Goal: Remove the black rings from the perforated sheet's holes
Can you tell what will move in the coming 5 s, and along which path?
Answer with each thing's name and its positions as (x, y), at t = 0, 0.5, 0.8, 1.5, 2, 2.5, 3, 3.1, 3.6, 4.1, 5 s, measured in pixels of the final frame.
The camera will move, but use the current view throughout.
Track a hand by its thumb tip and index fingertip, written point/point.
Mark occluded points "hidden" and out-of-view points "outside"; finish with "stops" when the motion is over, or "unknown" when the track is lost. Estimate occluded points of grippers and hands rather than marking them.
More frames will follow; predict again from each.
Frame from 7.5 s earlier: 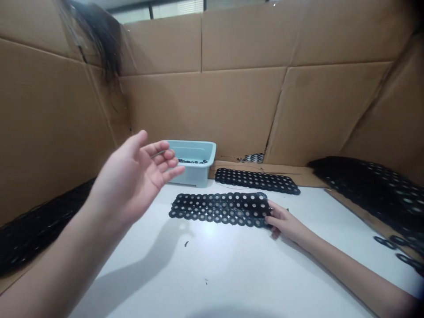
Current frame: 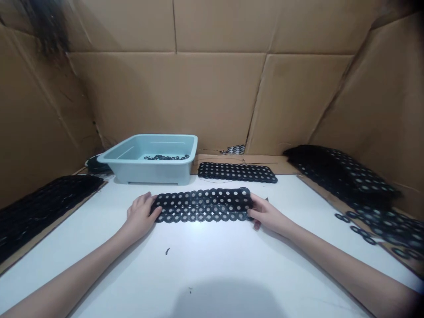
black perforated ring sheet: (203, 205) (198, 205) (197, 207) (198, 211) (197, 214) (200, 213) (201, 213) (201, 213) (204, 212) (203, 213) (198, 216)
pink pen-shaped knife: (266, 201) hidden hidden hidden hidden hidden hidden hidden hidden (263, 209) (176, 195)
left hand: (159, 205)/(159, 197) (159, 203)/(155, 191) (156, 204)/(153, 194) (155, 202)/(154, 199) (161, 200)/(157, 202) (163, 201)/(157, 202) (155, 198)/(156, 203) (153, 199)/(156, 204) (156, 201)/(160, 206) (156, 203)/(161, 205) (156, 205)/(160, 202)
right hand: (246, 212)/(236, 195) (244, 205)/(239, 201) (245, 207)/(243, 207) (244, 209)/(243, 209) (244, 209)/(243, 210) (242, 209)/(244, 211) (244, 210)/(245, 212) (245, 210)/(244, 211) (246, 203)/(247, 207) (267, 215)/(257, 217) (177, 182)/(175, 196)

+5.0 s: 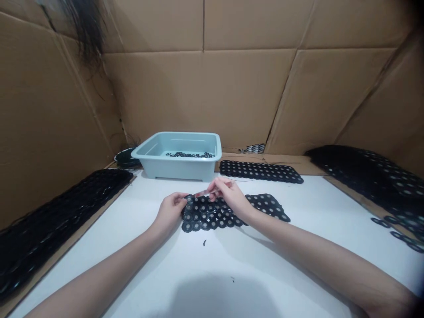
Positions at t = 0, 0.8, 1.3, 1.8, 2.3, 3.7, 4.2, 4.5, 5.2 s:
pink pen-shaped knife: (213, 191) (213, 201) (211, 204) (221, 199) (219, 200) (219, 201) (219, 203) (216, 208) (213, 213)
left hand: (189, 199)/(191, 197) (189, 198)/(188, 204) (192, 204)/(189, 211) (187, 202)/(184, 206) (190, 202)/(193, 204) (189, 214)/(191, 208) (190, 214)/(188, 209) (189, 214)/(188, 208) (187, 213)/(186, 204)
right hand: (215, 178)/(212, 192) (213, 199)/(212, 200) (210, 203)/(210, 202) (218, 194)/(218, 199) (214, 196)/(215, 203) (214, 199)/(214, 203) (212, 202)/(212, 207) (209, 204)/(208, 210) (208, 209)/(206, 214)

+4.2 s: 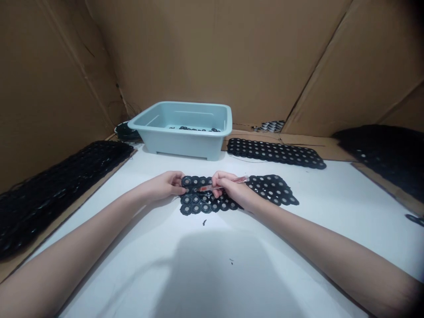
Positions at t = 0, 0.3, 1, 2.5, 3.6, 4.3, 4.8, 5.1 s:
pink pen-shaped knife: (223, 184) (219, 188) (215, 193) (224, 192) (225, 180) (225, 185) stops
left hand: (190, 192)/(188, 187) (189, 193)/(188, 186) (187, 191)/(186, 181) (203, 191)/(205, 193) (193, 189)/(198, 181) (190, 190)/(202, 181) (191, 184)/(196, 177) (201, 188)/(198, 177)
right hand: (216, 182)/(215, 186) (211, 184)/(210, 190) (210, 188)/(207, 194) (213, 185)/(213, 186) (216, 179)/(216, 174) (212, 184)/(220, 178) stops

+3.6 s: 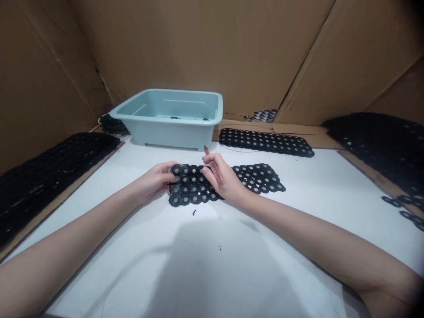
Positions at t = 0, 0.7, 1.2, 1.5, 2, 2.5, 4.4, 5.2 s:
black perforated ring sheet: (227, 182) (227, 183) (226, 185) (226, 185) (227, 185) (231, 188) (226, 211) (226, 211)
pink pen-shaped knife: (215, 170) (215, 175) (216, 176) (215, 177) (215, 177) (220, 174) (212, 175) (215, 184)
small cluster of black rings: (179, 174) (181, 174) (181, 176) (180, 176) (180, 177) hidden hidden (193, 178)
left hand: (181, 180)/(188, 173) (179, 181)/(191, 172) (179, 175)/(184, 168) (190, 178)/(187, 168) (180, 168)/(185, 171) unknown
right hand: (205, 170)/(205, 165) (201, 175)/(210, 169) (202, 176)/(211, 171) (201, 176)/(211, 172) (202, 175)/(210, 173) (203, 175)/(211, 174) (199, 172)/(207, 171) (196, 181)/(197, 180)

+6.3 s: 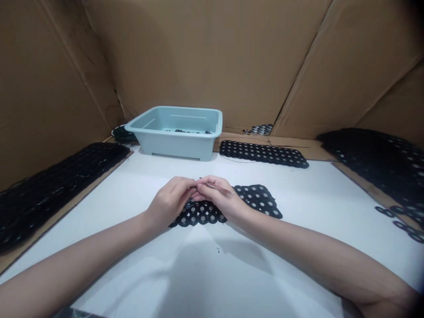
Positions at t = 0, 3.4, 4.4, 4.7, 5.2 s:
black perforated ring sheet: (223, 206) (194, 186) stops
pink pen-shaped knife: (216, 187) (393, 177) (244, 188) (244, 189) (241, 189)
left hand: (191, 190)/(199, 185) (174, 172)/(182, 170) (183, 176)/(183, 174) (182, 174)/(181, 178) (207, 189)/(198, 173)
right hand: (195, 184)/(196, 185) (387, 162)/(374, 155) (228, 186)/(223, 184) stops

